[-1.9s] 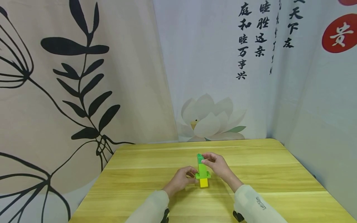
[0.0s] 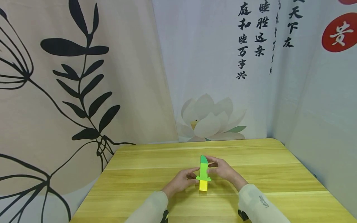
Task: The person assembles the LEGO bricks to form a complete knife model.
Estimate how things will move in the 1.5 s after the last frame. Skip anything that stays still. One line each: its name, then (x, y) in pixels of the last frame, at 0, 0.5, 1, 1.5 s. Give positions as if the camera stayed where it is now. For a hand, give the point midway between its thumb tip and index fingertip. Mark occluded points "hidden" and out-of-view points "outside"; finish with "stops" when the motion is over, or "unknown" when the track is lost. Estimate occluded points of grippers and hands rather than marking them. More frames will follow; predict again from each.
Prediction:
right hand: (202, 163) (201, 164) (199, 166) (198, 170)

